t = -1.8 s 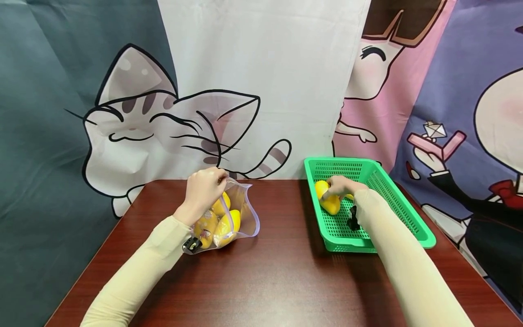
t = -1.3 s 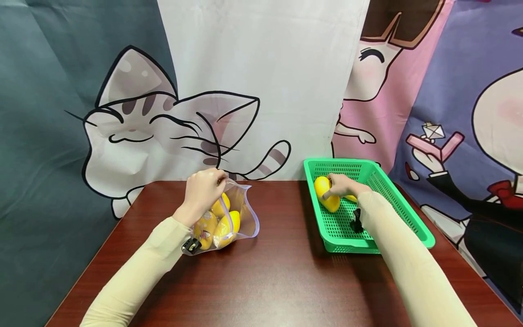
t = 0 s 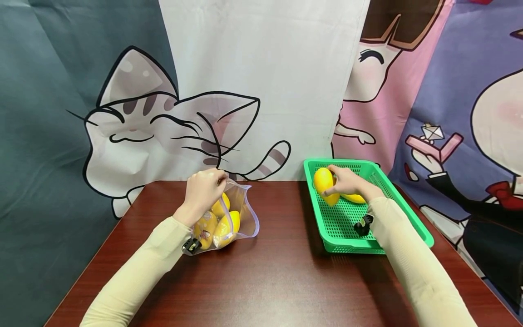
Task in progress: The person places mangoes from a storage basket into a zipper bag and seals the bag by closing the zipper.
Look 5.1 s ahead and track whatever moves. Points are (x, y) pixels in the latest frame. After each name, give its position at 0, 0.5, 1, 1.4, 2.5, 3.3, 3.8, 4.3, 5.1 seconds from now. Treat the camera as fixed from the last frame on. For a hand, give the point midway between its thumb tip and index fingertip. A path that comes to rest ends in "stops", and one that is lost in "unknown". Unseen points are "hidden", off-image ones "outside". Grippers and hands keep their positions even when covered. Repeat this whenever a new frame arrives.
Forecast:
yellow mango: (326, 186) (324, 182) (321, 178) (315, 175) (284, 186) (264, 201) (249, 209) (237, 211) (216, 211)
right hand: (324, 184) (322, 180) (318, 177) (312, 176) (279, 188) (261, 205) (248, 210) (238, 212) (235, 209)

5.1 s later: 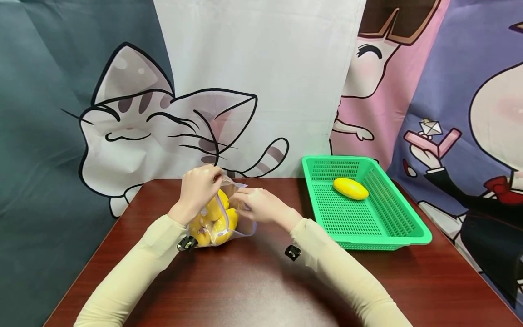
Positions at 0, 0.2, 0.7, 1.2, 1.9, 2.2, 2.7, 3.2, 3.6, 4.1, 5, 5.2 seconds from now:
right hand: (234, 207) (239, 205) (252, 194) (269, 181) (300, 170) (309, 170) (317, 171) (327, 173) (334, 176) (342, 180) (347, 191) (346, 189)

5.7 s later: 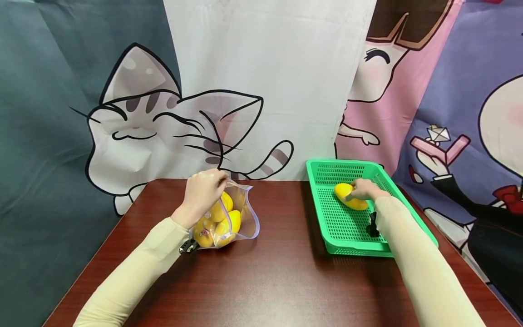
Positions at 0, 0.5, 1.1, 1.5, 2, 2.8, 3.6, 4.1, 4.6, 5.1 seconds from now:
yellow mango: (351, 196) (350, 198) (351, 197) (347, 194) (343, 189) (334, 183) (326, 177) (317, 177) (306, 183) (294, 190)
right hand: (349, 192) (349, 196) (348, 195) (344, 194) (341, 189) (333, 185) (323, 181) (315, 180) (302, 186) (290, 193)

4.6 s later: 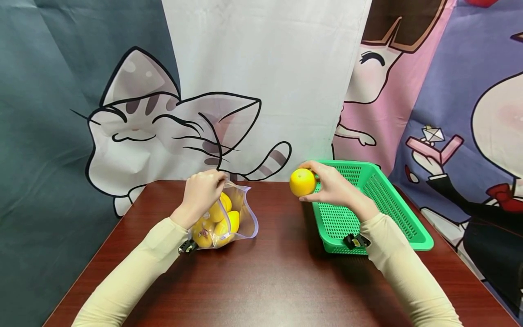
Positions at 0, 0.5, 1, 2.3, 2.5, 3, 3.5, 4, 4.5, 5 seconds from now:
yellow mango: (303, 183) (291, 189) (277, 196) (253, 211) (249, 211) (242, 211) (238, 211) stops
right hand: (299, 186) (287, 192) (271, 198) (250, 213) (247, 214) (242, 214) (247, 198) (243, 193) stops

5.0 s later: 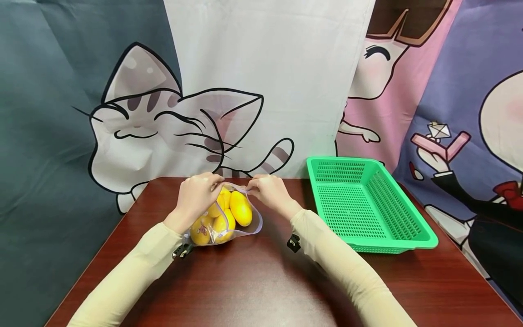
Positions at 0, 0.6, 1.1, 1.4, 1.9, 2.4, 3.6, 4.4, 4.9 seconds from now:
clear zipper bag with purple trim: (223, 215) (221, 215) (219, 216) (219, 216) (219, 214) (222, 212) (236, 205) stops
yellow mango: (241, 209) (241, 209) (241, 209) (241, 209) (241, 209) (242, 210) (245, 217) (244, 218) (247, 221)
left hand: (222, 182) (220, 197) (220, 217) (218, 225) (218, 246) (212, 241) (196, 213) (187, 221) (188, 218)
right hand: (245, 192) (248, 186) (254, 184) (260, 184) (263, 185) (266, 186) (276, 217) (283, 232) (283, 229)

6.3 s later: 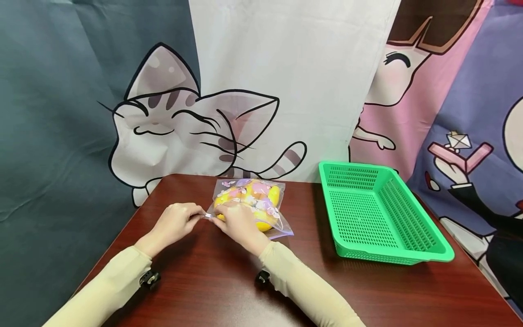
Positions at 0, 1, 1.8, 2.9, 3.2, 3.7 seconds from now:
left hand: (201, 217) (201, 219) (196, 217) (189, 221) stops
right hand: (210, 217) (208, 218) (223, 223) (261, 231) (271, 233) (283, 236)

